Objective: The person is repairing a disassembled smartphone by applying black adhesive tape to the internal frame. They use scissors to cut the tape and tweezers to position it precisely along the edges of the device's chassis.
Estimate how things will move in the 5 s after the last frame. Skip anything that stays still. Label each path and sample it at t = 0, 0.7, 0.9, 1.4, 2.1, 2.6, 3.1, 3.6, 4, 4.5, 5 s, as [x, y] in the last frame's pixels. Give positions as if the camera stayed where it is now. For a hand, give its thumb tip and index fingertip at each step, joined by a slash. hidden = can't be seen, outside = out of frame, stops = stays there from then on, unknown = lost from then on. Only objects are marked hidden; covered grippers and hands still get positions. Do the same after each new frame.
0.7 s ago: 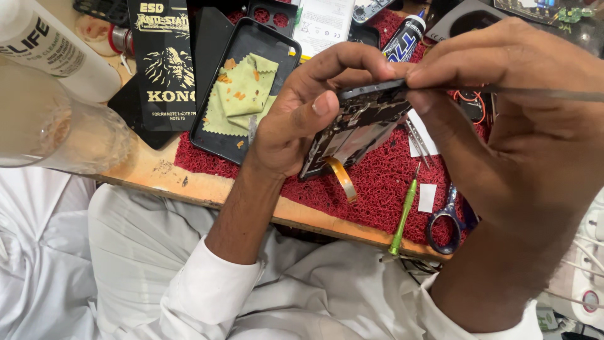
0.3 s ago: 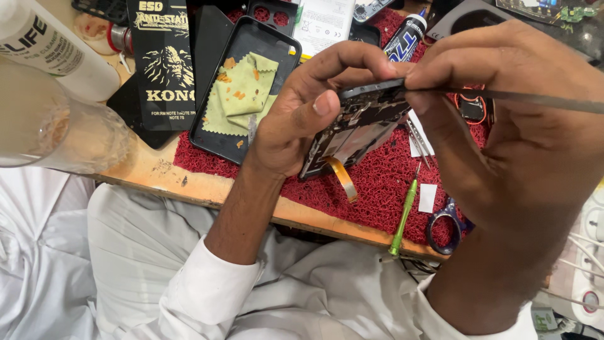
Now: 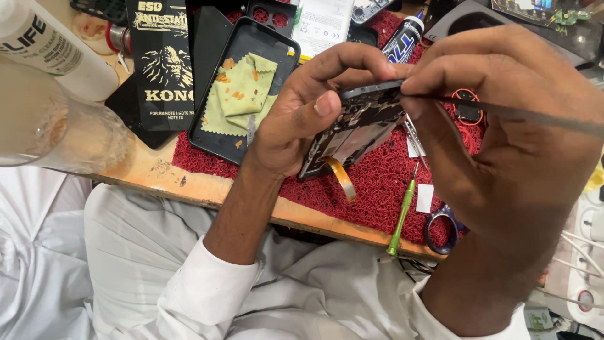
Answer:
disassembled black smartphone: [352, 127] [349, 132] [350, 133] [348, 130] [364, 151] [378, 202] [378, 203] [375, 199] [376, 184] [382, 202] [384, 206]
strip of black adhesive tape: [505, 111] [505, 86] [505, 84] [430, 215] [418, 241] [429, 282] [424, 281] [426, 281] [449, 267] [490, 272] hidden
left hand: [329, 101]/[376, 76] [336, 112]/[376, 82] [334, 114]/[375, 83] [327, 109]/[374, 80] [337, 164]/[390, 84] [349, 250]/[401, 167] [348, 261]/[399, 169] [344, 254]/[397, 154] [344, 225]/[392, 129] [368, 262]/[411, 158] [382, 272]/[434, 176]
right hand: [417, 101]/[424, 93] [411, 95]/[413, 77] [404, 95]/[414, 83] [382, 119]/[400, 105] [377, 172]/[402, 151] [397, 229]/[410, 235] [397, 228]/[409, 238] [391, 216]/[408, 218] [394, 190]/[420, 187] [471, 221]/[485, 203] [451, 265]/[461, 226]

